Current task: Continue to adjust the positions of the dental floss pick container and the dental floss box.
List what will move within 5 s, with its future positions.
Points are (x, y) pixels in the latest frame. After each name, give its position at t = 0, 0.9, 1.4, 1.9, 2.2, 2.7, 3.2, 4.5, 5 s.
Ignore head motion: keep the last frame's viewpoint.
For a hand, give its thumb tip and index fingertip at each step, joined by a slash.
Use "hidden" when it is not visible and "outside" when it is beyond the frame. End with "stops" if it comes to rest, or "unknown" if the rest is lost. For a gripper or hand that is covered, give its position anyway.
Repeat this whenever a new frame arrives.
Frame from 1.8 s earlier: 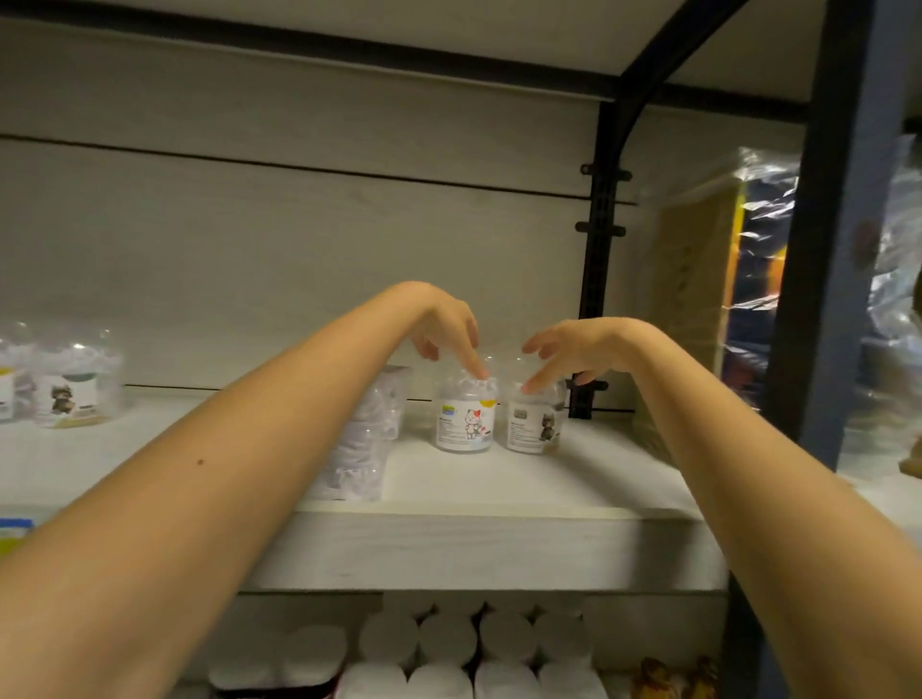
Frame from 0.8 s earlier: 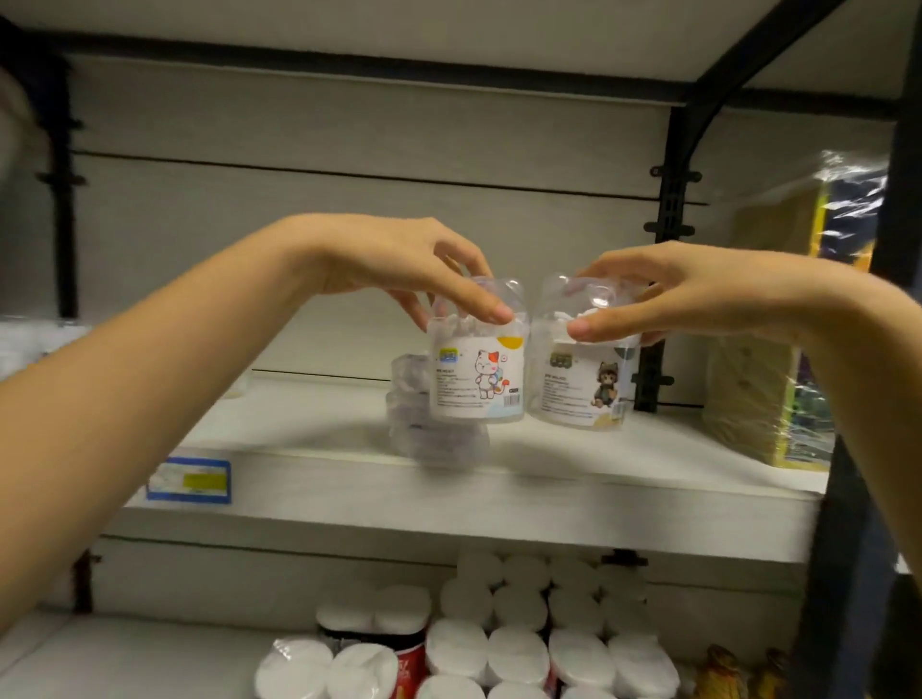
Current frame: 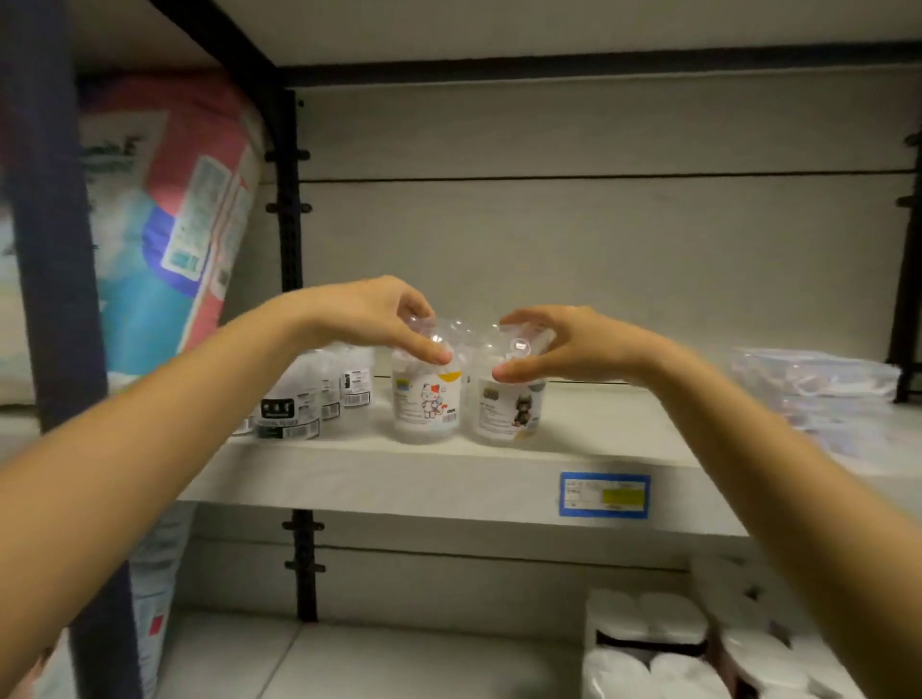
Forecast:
domed floss pick jar with white cat label: (428, 385) (421, 385) (418, 386) (483, 388) (560, 390) stops
domed floss pick jar with dark cat label: (509, 386) (490, 382) (487, 385) (554, 387) (629, 389) stops
clear dental floss tub with black and green label: hidden (227, 387) (227, 387) (227, 387) (227, 387) (227, 387) (227, 387) (335, 342) (413, 399)
clear dental floss tub with black and green label: (288, 399) (288, 399) (288, 399) (288, 399) (288, 399) (288, 399) (288, 399) (424, 329) (482, 401)
left hand: (455, 360)/(441, 328) (449, 297)/(436, 302) (435, 330)/(433, 341) (496, 332)/(496, 342) (561, 332)/(561, 342) (554, 279)/(551, 291) (290, 325)/(290, 330) (358, 314)/(355, 293) (441, 381)/(430, 348)
right hand: (490, 367)/(493, 317) (453, 305)/(471, 291) (464, 331)/(477, 338) (525, 335)/(535, 345) (593, 335)/(598, 343) (587, 292)/(574, 296) (372, 369)/(369, 370) (390, 304)/(430, 275) (451, 387)/(482, 350)

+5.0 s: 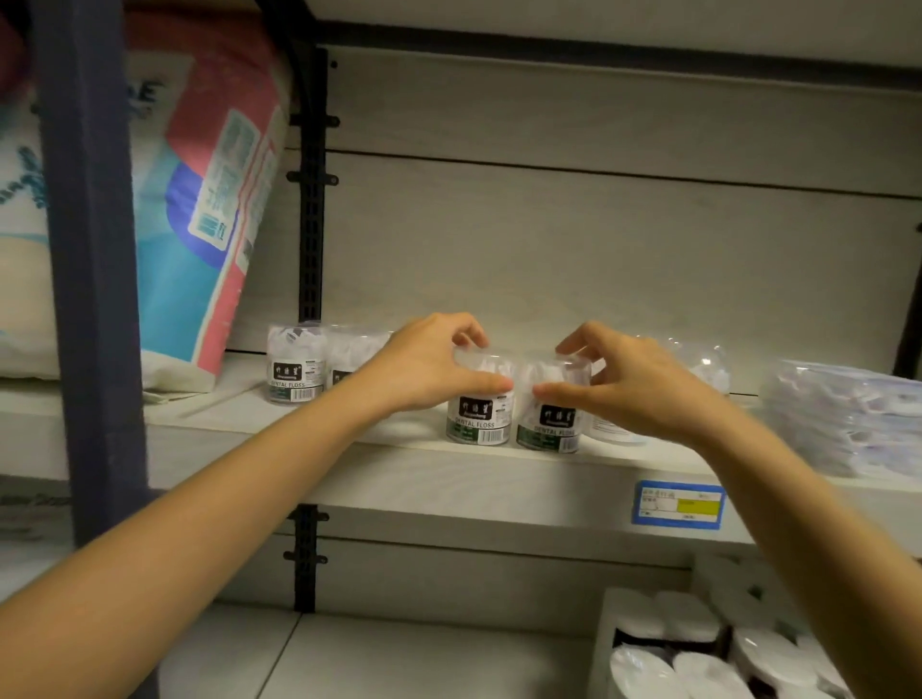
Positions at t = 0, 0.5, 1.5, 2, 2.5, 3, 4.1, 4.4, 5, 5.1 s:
clear dental floss tub with black and green label: (480, 398) (477, 389) (476, 368) (476, 368) (476, 368) hidden hidden hidden hidden hidden
clear dental floss tub with black and green label: (552, 404) (541, 392) (516, 368) (516, 368) (516, 368) hidden hidden hidden hidden hidden
clear dental floss tub with black and green label: (295, 363) (295, 363) (295, 363) (292, 366) (279, 339) (435, 351) (485, 380) (491, 384) stops
clear dental floss tub with black and green label: (357, 363) (357, 363) (357, 363) (356, 371) (353, 349) (515, 354) (541, 385) stops
left hand: (516, 381)/(494, 344) (485, 364)/(488, 338) (369, 288)/(373, 290) (319, 340)/(301, 329) (310, 306)/(295, 295) (462, 318)/(443, 305) (496, 355)/(492, 332) (455, 314)/(449, 290) (342, 336)/(326, 324) (344, 339)/(327, 322)
right hand: (528, 388)/(549, 350) (532, 364)/(532, 349) (448, 311)/(432, 314) (319, 349)/(353, 325) (333, 315)/(339, 297) (507, 324)/(498, 297) (533, 356)/(533, 342) (501, 324)/(496, 297) (358, 351)/(383, 322) (366, 350)/(387, 321)

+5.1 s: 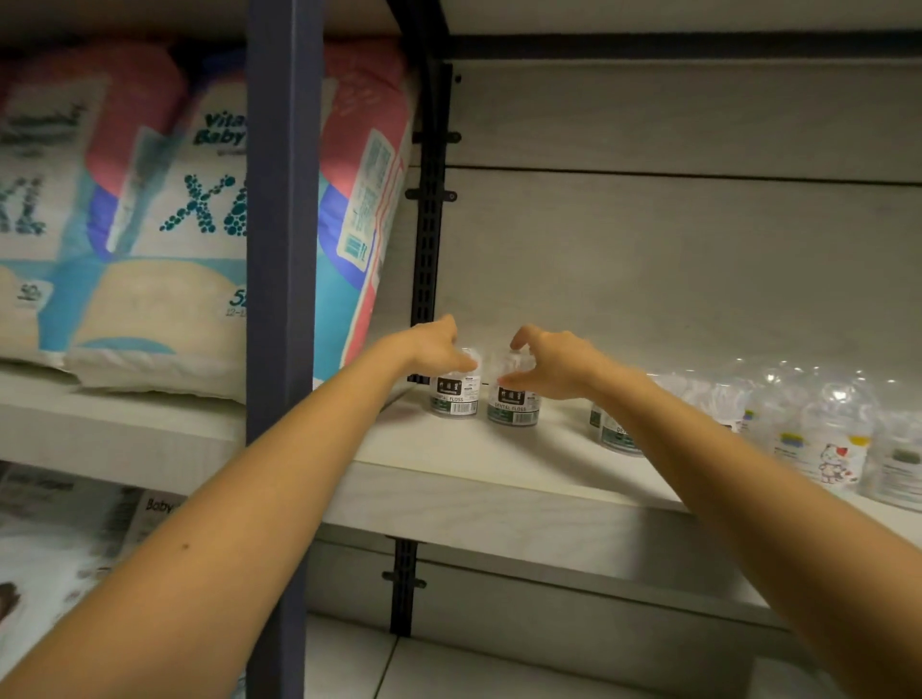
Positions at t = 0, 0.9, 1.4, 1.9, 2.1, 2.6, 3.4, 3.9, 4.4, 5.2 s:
clear dental floss tub with black and green label: (455, 383) (490, 438) (642, 409) (671, 439) (660, 431) stops
clear dental floss tub with black and green label: (514, 391) (599, 451) (759, 418) (760, 453) (740, 443) (732, 437) stops
left hand: (476, 363)/(452, 343) (546, 396)/(483, 369) (692, 377)/(628, 347) (686, 404)/(691, 374) (676, 402)/(682, 375) outside outside outside outside outside
right hand: (500, 375)/(515, 343) (606, 440)/(559, 378) (761, 400)/(727, 338) (777, 419)/(749, 380) (750, 405)/(726, 370) outside outside outside outside outside

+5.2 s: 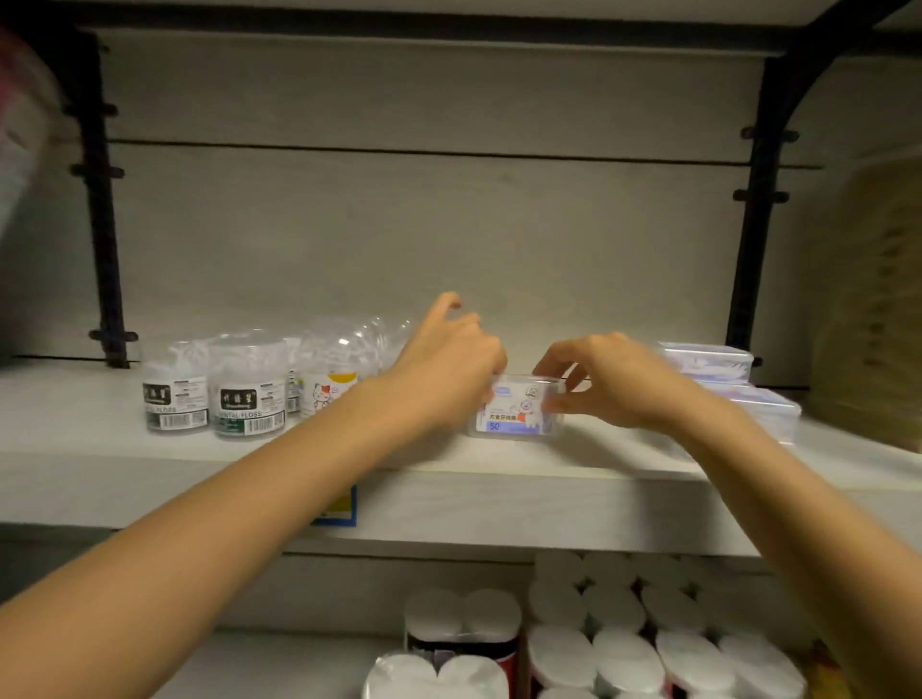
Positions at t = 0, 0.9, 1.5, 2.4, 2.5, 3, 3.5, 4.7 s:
flat floss box with purple label: (749, 411) (749, 411) (751, 379) (574, 421) (575, 420) (593, 402) (583, 395) (597, 387)
flat floss box with purple label: (705, 360) (705, 360) (705, 360) (705, 360) (705, 360) hidden hidden (768, 339)
left hand: (489, 372)/(482, 374) (685, 372)/(655, 403) (689, 377)/(683, 363) (525, 418)/(522, 388) (531, 413)/(528, 384) (578, 379)/(572, 357) (574, 362)/(567, 340) (705, 358)/(683, 312)
right hand: (541, 401)/(531, 372) (777, 349)/(798, 393) (791, 381)/(779, 360) (608, 419)/(604, 389) (599, 417)/(589, 383) (612, 390)/(600, 365) (598, 372)/(592, 347) (787, 343)/(797, 312)

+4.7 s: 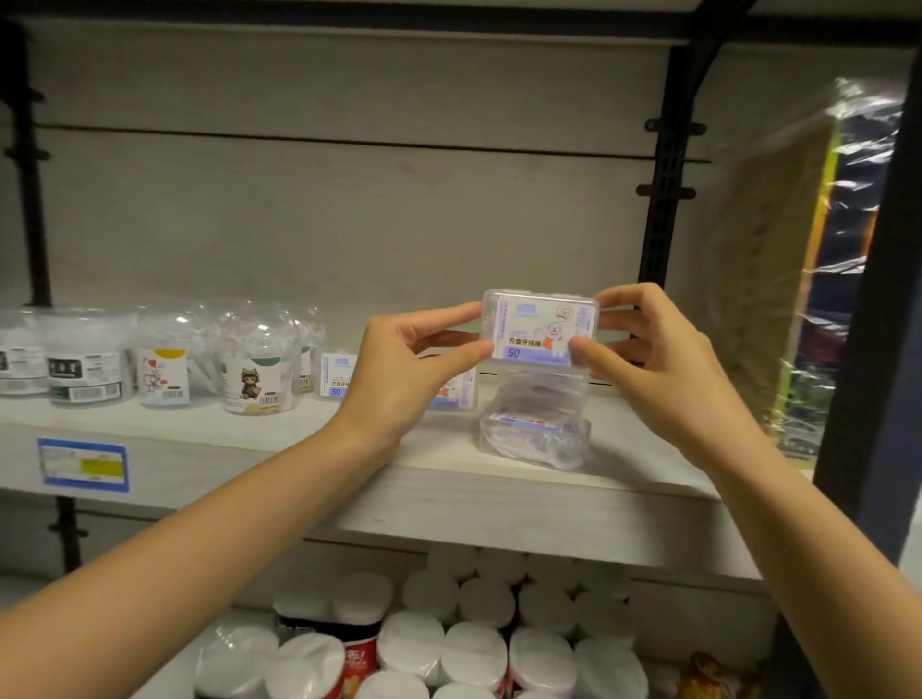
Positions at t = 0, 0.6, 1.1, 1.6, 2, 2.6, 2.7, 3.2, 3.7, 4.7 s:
flat floss box with purple label: (534, 437) (534, 437) (534, 437) (534, 437) (534, 437) (532, 404) (534, 399) (431, 411) (425, 396) hidden
flat floss box with purple label: (539, 330) (333, 387) (322, 389) (339, 379) stops
left hand: (488, 348)/(482, 302) (311, 360)/(317, 353) (272, 413)/(281, 388) (310, 385)/(312, 372) (482, 400)/(488, 420) (492, 402)/(487, 368) (489, 399)/(488, 367) (394, 402)/(397, 368) (403, 373)/(414, 344) (502, 340)/(488, 364)
right hand: (568, 336)/(589, 305) (368, 382)/(389, 366) (353, 392)/(361, 358) (365, 367)/(374, 329) (574, 404)/(582, 407) (568, 410)/(564, 363) (571, 402)/(565, 356) (463, 401)/(458, 366) (446, 377)/(446, 353) (571, 355)/(588, 392)

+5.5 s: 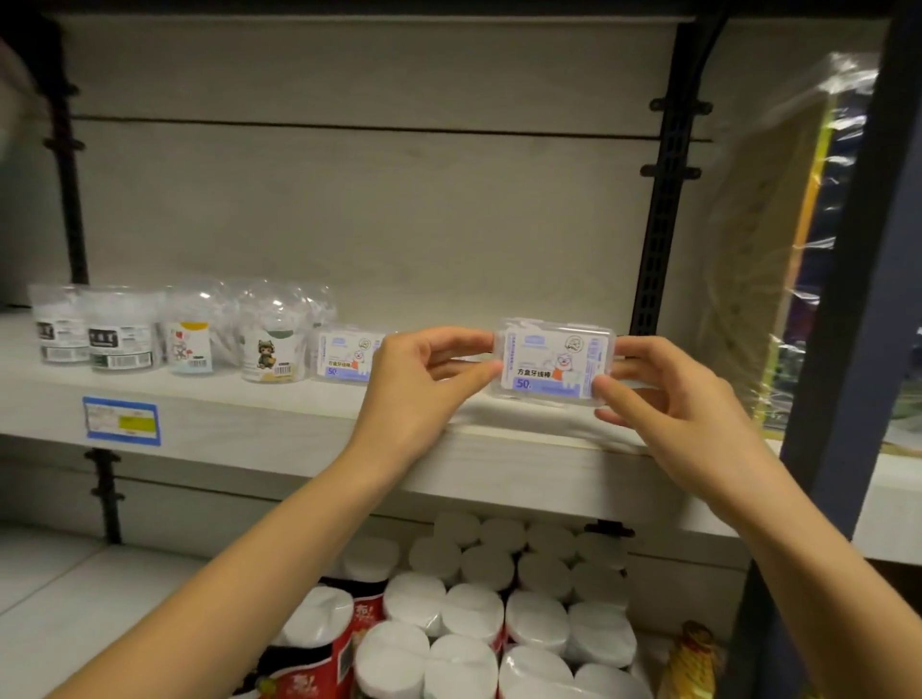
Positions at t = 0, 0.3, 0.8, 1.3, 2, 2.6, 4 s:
flat floss box with purple label: (555, 362) (455, 338) (313, 370) (322, 363) stops
flat floss box with purple label: (526, 382) (526, 382) (526, 382) (526, 382) (526, 382) (543, 375) (416, 375)
left hand: (499, 365)/(498, 337) (405, 342)/(403, 316) (275, 344)/(288, 323) (276, 369)/(273, 347) (472, 350)/(485, 357) (515, 360)/(524, 343) (326, 346)/(361, 287)
right hand: (592, 375)/(592, 342) (489, 343)/(495, 323) (340, 369)/(357, 328) (344, 357)/(353, 326) (535, 395)/(556, 351) (542, 417)/(551, 329) (402, 367)/(434, 299)

